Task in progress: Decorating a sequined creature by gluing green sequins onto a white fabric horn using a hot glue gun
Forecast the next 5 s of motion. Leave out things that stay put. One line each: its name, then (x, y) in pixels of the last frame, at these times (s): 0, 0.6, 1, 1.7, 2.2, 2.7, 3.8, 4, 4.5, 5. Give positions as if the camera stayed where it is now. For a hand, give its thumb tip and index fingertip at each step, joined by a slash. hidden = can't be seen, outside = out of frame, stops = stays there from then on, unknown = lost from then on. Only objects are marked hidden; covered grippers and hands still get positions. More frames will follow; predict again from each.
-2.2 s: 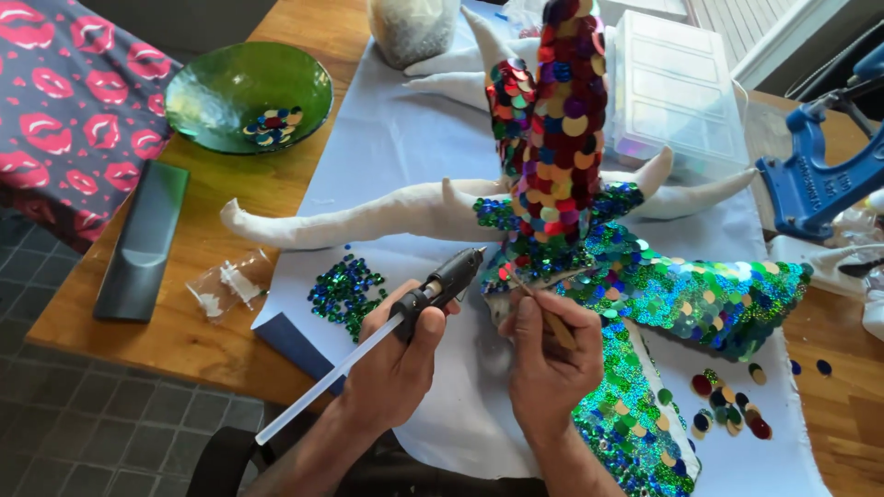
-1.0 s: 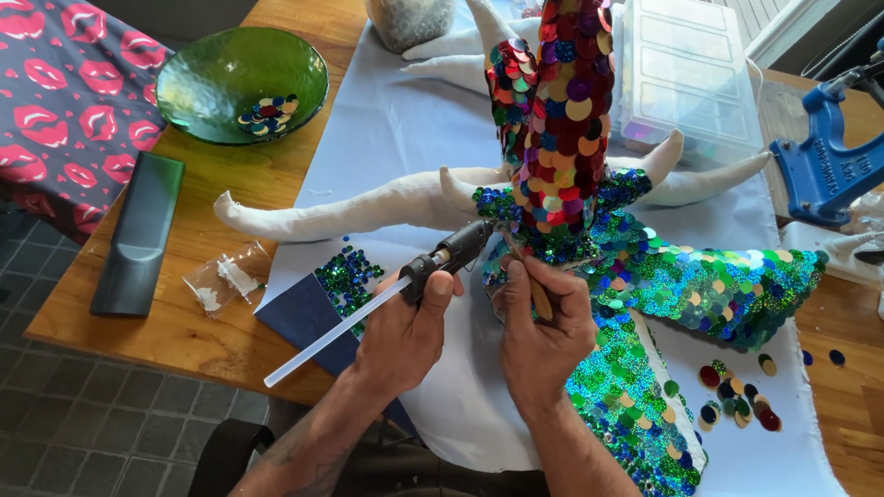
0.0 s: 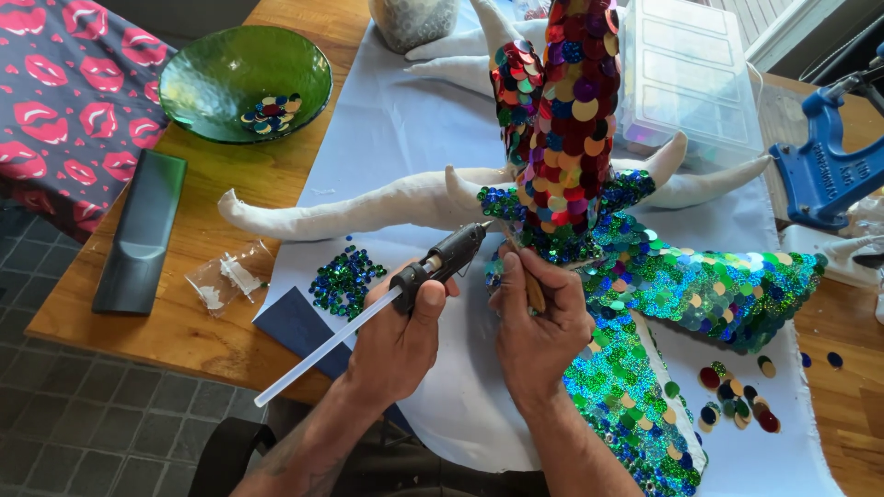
black hot glue gun: (441, 261) (425, 272) (413, 279) (387, 305) (253, 345) (264, 342) (268, 336) (283, 332) (312, 315) (293, 333)
wooden-handled pick tool: (526, 273) (527, 274) (523, 276) (524, 274) (416, 298) (359, 295) (387, 276) (422, 295) (422, 296) (407, 297)
left hand: (429, 284)/(460, 305) (420, 298)/(445, 306) (408, 303)/(430, 314) (378, 334)/(413, 339) (233, 382)/(298, 355) (249, 372)/(308, 351) (255, 364)/(315, 348) (269, 361)/(326, 345) (304, 345)/(356, 333) (284, 358)/(341, 346)
right hand: (512, 261)/(522, 254) (512, 263)/(524, 260) (505, 264)/(521, 258) (511, 268)/(522, 265) (397, 304)/(386, 302) (344, 300)/(339, 292) (375, 277)/(367, 270) (410, 299)/(401, 286) (408, 297)/(404, 302) (394, 301)/(392, 303)

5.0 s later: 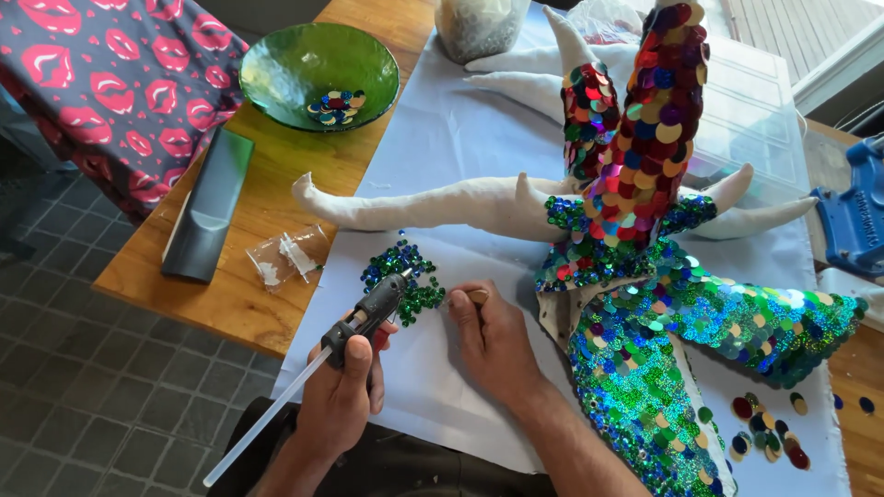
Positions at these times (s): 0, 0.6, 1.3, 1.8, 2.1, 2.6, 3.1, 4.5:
black hot glue gun: (363, 316) (369, 315) (509, 277) (512, 251) (512, 251) (506, 249) (503, 250) (490, 256)
wooden-handled pick tool: (467, 295) (459, 288) (627, 303) (608, 278) (603, 277) (596, 275) (587, 267) (589, 276)
left hand: (359, 338)/(401, 335) (365, 338)/(404, 335) (510, 298)/(520, 305) (502, 269)/(521, 296) (495, 265)/(518, 294) (488, 261)/(508, 295) (491, 274)/(515, 294) (479, 280)/(506, 297)
right hand: (456, 297)/(450, 299) (448, 290)/(444, 294) (615, 297)/(619, 289) (597, 269)/(600, 256) (591, 266)/(595, 252) (584, 264)/(586, 250) (577, 257)/(579, 244) (582, 268)/(581, 251)

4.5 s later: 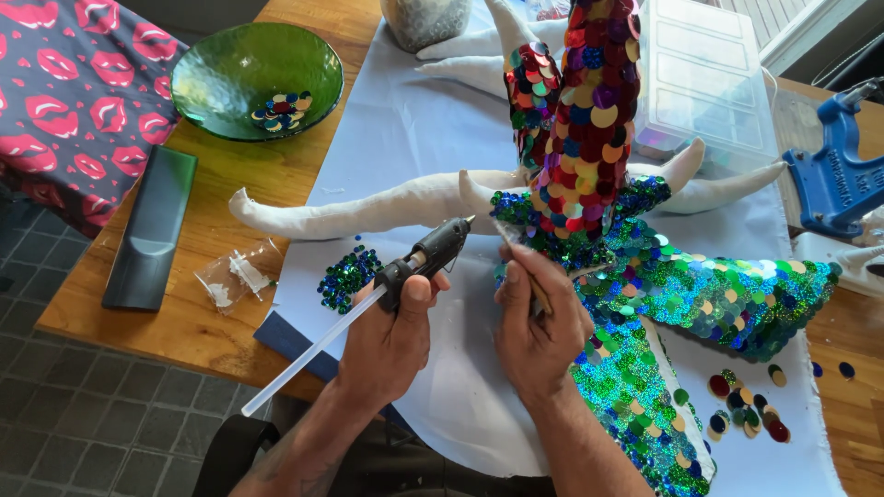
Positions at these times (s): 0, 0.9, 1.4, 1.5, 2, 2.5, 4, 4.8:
black hot glue gun: (424, 258) (282, 360) (290, 355) (292, 353) (367, 298) (438, 245) (417, 253) (302, 309)
wooden-handled pick tool: (526, 271) (428, 300) (408, 282) (406, 279) (501, 295) (550, 246) (532, 243) (451, 299)
small green sequin: hidden hidden hidden (381, 286) (443, 270) (493, 211) (487, 207) hidden
left hand: (410, 287)/(448, 298) (266, 397)/(324, 364) (275, 385)/(334, 360) (279, 383)/(338, 358) (359, 324)/(399, 321) (424, 256)/(450, 281) (404, 267)/(435, 282) (280, 348)/(346, 328)
right hand: (519, 263)/(516, 246) (410, 301)/(406, 301) (398, 282)/(392, 278) (396, 281)/(390, 276) (493, 292)/(482, 281) (540, 237)/(529, 224) (524, 239)/(519, 219) (435, 296)/(425, 301)

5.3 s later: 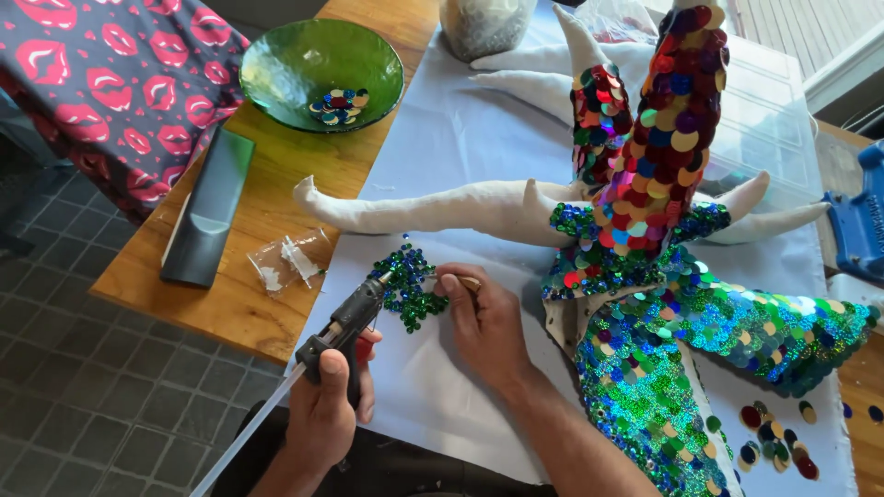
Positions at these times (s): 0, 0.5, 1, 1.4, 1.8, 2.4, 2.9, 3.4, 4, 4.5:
black hot glue gun: (343, 327) (357, 315) (390, 292) (375, 307) (369, 308) (494, 250) (509, 241) (509, 239) (491, 247) (439, 283)
wooden-handled pick tool: (457, 282) (491, 287) (464, 279) (452, 280) (486, 279) (653, 237) (635, 230) (631, 229) (617, 235) (627, 296)
small green sequin: hidden hidden hidden hidden (439, 279) (593, 216) (576, 210) (572, 209) (566, 211) hidden
left hand: (330, 354)/(379, 338) (344, 346)/(394, 333) (381, 318)/(425, 316) (367, 333)/(411, 331) (362, 334)/(407, 329) (493, 268)/(508, 283) (498, 253)/(512, 284) (497, 245)/(508, 284) (476, 269)/(500, 290) (436, 308)/(464, 308)
right hand: (448, 281)/(438, 272) (481, 289)/(469, 276) (457, 279)/(443, 276) (446, 279)/(435, 273) (474, 276)/(458, 272) (643, 227)/(621, 218) (625, 220)/(608, 205) (622, 221)/(604, 208) (610, 225)/(594, 212) (622, 283)/(596, 287)

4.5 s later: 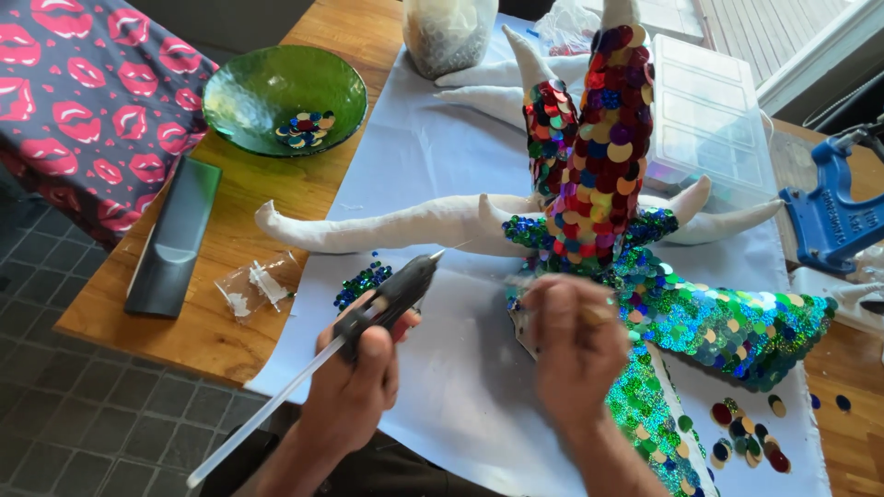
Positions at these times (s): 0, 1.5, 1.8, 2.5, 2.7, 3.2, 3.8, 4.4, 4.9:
black hot glue gun: (388, 301) (311, 346) (312, 346) (409, 292) (458, 249) (470, 235) (470, 238) (463, 236) (459, 237)
wooden-handled pick tool: (569, 304) (410, 289) (426, 289) (605, 244) (600, 232) (594, 226) (572, 225) (566, 225) (562, 225)
small green sequin: hidden hidden (381, 298) (540, 226) (537, 221) (537, 215) (526, 216) (517, 218) (514, 217)
left hand: (381, 326)/(418, 324) (299, 371)/(350, 359) (301, 369)/(352, 359) (408, 311)/(435, 324) (453, 267)/(467, 284) (472, 236)/(464, 286) (466, 243)/(453, 299) (464, 240)/(455, 291) (459, 240)/(456, 287)
right hand: (563, 292)/(541, 297) (400, 293)/(392, 285) (416, 291)/(405, 285) (587, 239)/(572, 228) (579, 227)/(568, 214) (584, 223)/(569, 204) (563, 221)/(551, 204) (557, 223)/(543, 206) (550, 223)/(540, 204)

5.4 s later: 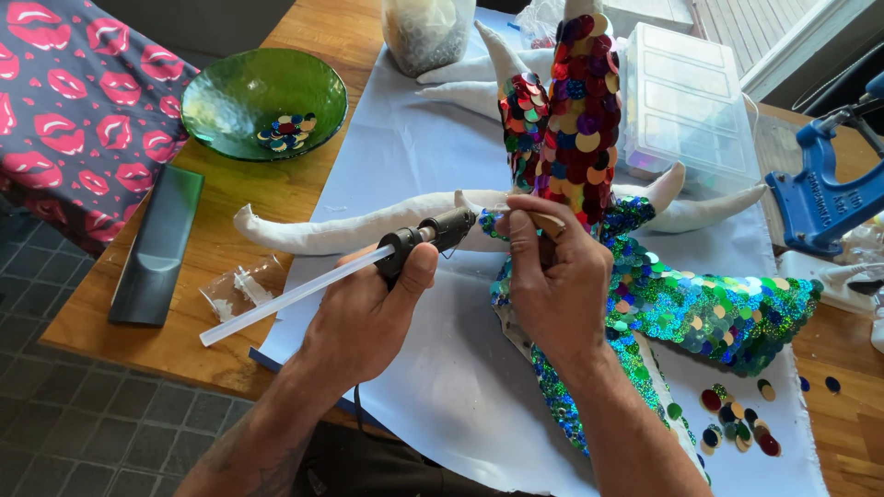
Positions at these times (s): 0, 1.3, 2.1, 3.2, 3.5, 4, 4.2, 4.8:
black hot glue gun: (427, 237) (271, 350) (286, 339) (434, 246) (432, 245) (414, 253) (404, 262) (308, 336)
wooden-handled pick tool: (533, 217) (411, 301) (431, 298) (541, 228) (537, 226) (531, 228) (527, 230) (447, 305)
small green sequin: hidden hidden (387, 301) (488, 216) (485, 214) (480, 216) (477, 218) hidden
left hand: (424, 242)/(429, 285) (259, 375)/(313, 369) (272, 366)/(326, 363) (426, 254)/(437, 289) (423, 255)/(434, 291) (401, 263)/(423, 297) (396, 280)/(419, 302) (293, 364)/(348, 359)
right hand: (521, 216)/(508, 199) (396, 308)/(385, 307) (416, 303)/(407, 293) (525, 228)/(516, 210) (521, 228)/(511, 211) (516, 230)/(507, 212) (511, 230)/(504, 215) (432, 307)/(428, 302)

